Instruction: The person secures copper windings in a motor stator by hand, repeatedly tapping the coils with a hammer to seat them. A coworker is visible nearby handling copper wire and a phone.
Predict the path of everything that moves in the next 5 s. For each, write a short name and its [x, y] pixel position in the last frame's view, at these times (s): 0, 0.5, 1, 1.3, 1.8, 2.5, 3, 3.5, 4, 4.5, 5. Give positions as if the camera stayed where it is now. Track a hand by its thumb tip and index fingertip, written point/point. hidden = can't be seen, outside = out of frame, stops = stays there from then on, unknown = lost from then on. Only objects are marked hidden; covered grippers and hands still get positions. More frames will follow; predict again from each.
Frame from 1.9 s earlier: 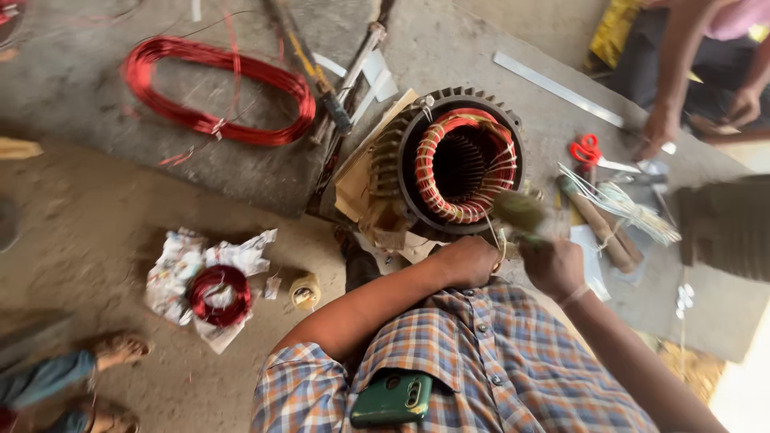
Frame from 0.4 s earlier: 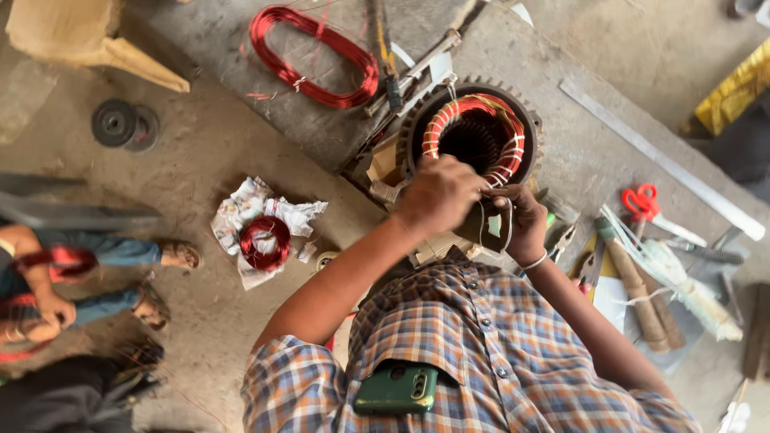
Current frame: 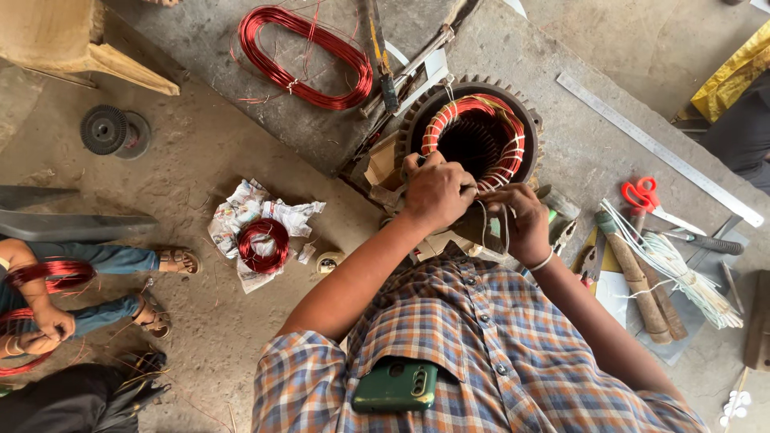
white lacing string: [493, 223] [489, 234] [485, 234] [479, 214] [491, 178] [512, 214] [527, 240] [528, 241] [490, 174] [495, 156] [541, 179]
left hand: [475, 191]/[470, 190] [480, 172]/[479, 175] [475, 183]/[476, 175] [494, 188]/[504, 178] [526, 133]/[506, 111] [547, 210]/[572, 182] [482, 177]/[484, 173] [479, 184]/[478, 177] [506, 137]/[520, 108] [519, 116]/[496, 110] [597, 186]/[645, 184]
right hand: [487, 203]/[489, 200] [484, 218]/[486, 212] [485, 219]/[483, 208] [486, 223]/[481, 209] [489, 227]/[482, 214] [513, 193]/[513, 185] [494, 210]/[496, 203] [496, 210]/[494, 201] [493, 213]/[488, 202] [495, 222]/[487, 204] [512, 195]/[516, 181]

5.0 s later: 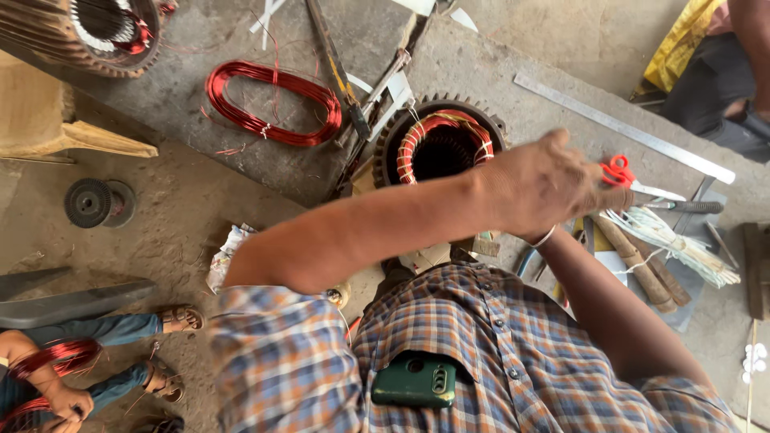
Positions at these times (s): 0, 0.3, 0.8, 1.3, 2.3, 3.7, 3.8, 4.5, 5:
green-handled hammer: [539, 207] [539, 207] [538, 203] [566, 221] [588, 182] [472, 173] [469, 176] [456, 171] [554, 209]
white lacing string: [519, 183] [546, 191] [485, 166] [489, 172] [495, 168] hidden hidden hidden [523, 226]
left hand: [572, 183]/[615, 173] [494, 193]/[494, 182] [438, 164]/[434, 170] [451, 162]/[448, 173] [453, 169]/[447, 183] [561, 283]/[558, 284] [560, 280]/[557, 281] [554, 276]/[548, 279] [529, 263]/[530, 268]
right hand: [495, 201]/[497, 187] [541, 183]/[528, 190] [510, 207]/[546, 203] [562, 239]/[558, 211] [583, 203]/[582, 190] [502, 206]/[533, 204] [500, 205]/[528, 201] [510, 194]/[520, 188] [560, 236]/[571, 228]

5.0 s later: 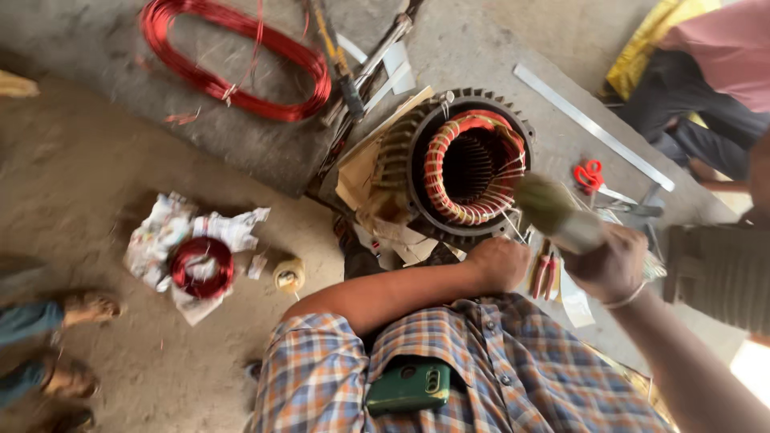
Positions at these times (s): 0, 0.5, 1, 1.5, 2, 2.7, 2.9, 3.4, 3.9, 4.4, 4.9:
green-handled hammer: [565, 220] [560, 207] [605, 145] [539, 185] [525, 177] hidden hidden hidden hidden hidden hidden
white lacing string: [514, 225] [485, 207] [475, 203] [474, 197] [487, 208] [481, 198] [479, 195] [486, 224] [496, 186] [470, 168] [470, 173]
left hand: [518, 263]/[516, 266] [499, 243]/[492, 245] [491, 234]/[485, 239] [484, 231]/[479, 228] [493, 245]/[487, 231] [617, 280]/[611, 271] [477, 176]/[469, 176] [482, 184]/[472, 178] [506, 173]/[500, 150] [455, 129]/[460, 129] [463, 132]/[465, 128]
right hand: [550, 239]/[560, 232] [550, 218]/[554, 202] [563, 183]/[552, 163] [499, 190]/[509, 191] [516, 183]/[529, 180] [489, 203]/[490, 200] [497, 213]/[496, 210] [503, 217]/[496, 212] [500, 216]/[491, 205] [498, 222]/[488, 209] [493, 222]/[485, 211]

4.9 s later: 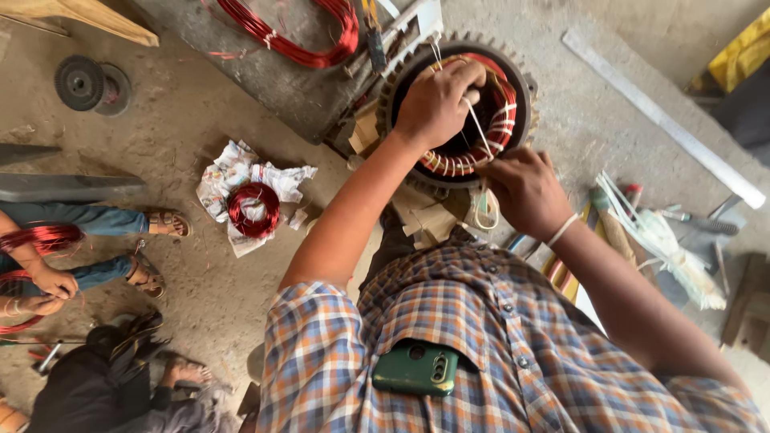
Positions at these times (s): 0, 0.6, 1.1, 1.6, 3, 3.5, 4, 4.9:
white lacing string: [480, 135] [469, 104] [479, 91] hidden [476, 180] [484, 154] [461, 91] hidden
left hand: [477, 90]/[479, 85] [478, 72]/[457, 59] [493, 10]/outside [637, 248]/[672, 228] [475, 138]/[481, 136] [472, 140]/[472, 137] [450, 19]/[447, 4] [503, 125]/[495, 128]
right hand: [482, 181]/[475, 169] [490, 188]/[483, 178] [509, 157]/[507, 134] [514, 167]/[496, 157] [501, 181]/[490, 175] [504, 183]/[490, 173] [498, 186]/[490, 176] [659, 108]/[643, 120]

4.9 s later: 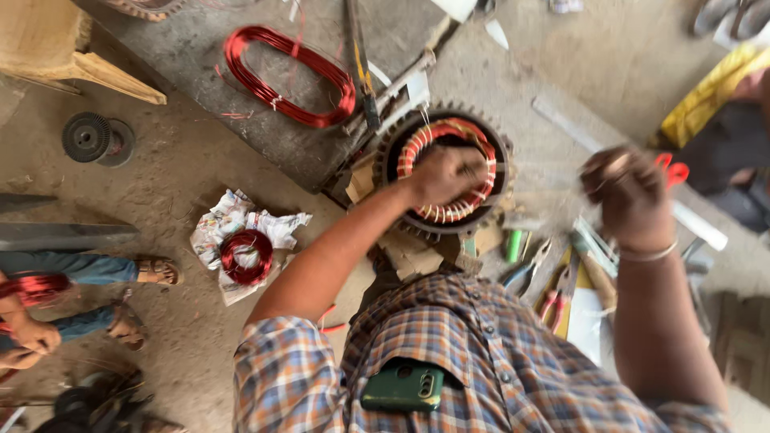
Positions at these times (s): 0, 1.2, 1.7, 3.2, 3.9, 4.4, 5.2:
green-handled hammer: [515, 241] [531, 221] [510, 218] [463, 177] [542, 93] [563, 232] [574, 178]
white lacing string: hidden [489, 179] [495, 177] hidden [544, 227] [529, 220] [481, 212]
left hand: [486, 179]/[480, 181] [454, 157]/[453, 147] [463, 149]/[460, 139] [557, 274]/[554, 274] [547, 267]/[543, 268] [530, 251]/[528, 250] [497, 259]/[484, 230]
right hand: [616, 166]/[605, 175] [546, 240]/[543, 237] [524, 231]/[527, 231] [499, 212]/[525, 205] [542, 155]/[541, 157] [553, 237]/[559, 231] [564, 184]/[580, 185]

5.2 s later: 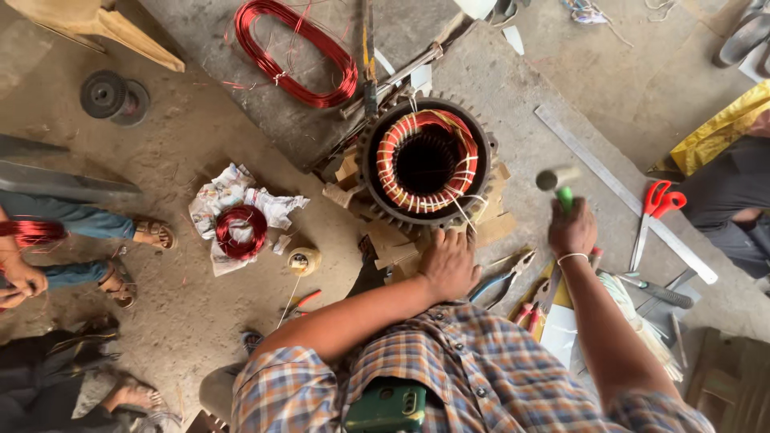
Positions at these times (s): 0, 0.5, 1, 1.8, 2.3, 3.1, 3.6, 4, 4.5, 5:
motor stator with copper windings: [426, 160] [426, 160] [424, 165] [467, 192] [453, 165] stops
green-handled hammer: [561, 189] [573, 205] stops
white lacing string: [464, 213] [459, 220] [453, 234] [425, 244] [436, 257] [428, 308] [466, 219] [485, 197] [468, 203] [432, 304]
left hand: [474, 262]/[466, 231] [465, 257]/[468, 227] [463, 262]/[469, 239] [387, 263]/[405, 260] [414, 303]/[415, 296] [444, 221]/[448, 233] [514, 195]/[527, 194] [532, 172]/[547, 147] [558, 240]/[611, 239] [488, 235]/[509, 251]
right hand: [555, 196]/[571, 199] [558, 133]/[554, 129] [407, 106]/[394, 114] [542, 180]/[532, 178] [437, 229]/[438, 216] [418, 258]/[425, 250] [418, 257]/[425, 246] [416, 260]/[424, 252] [464, 248]/[476, 236] [440, 262]/[441, 256]

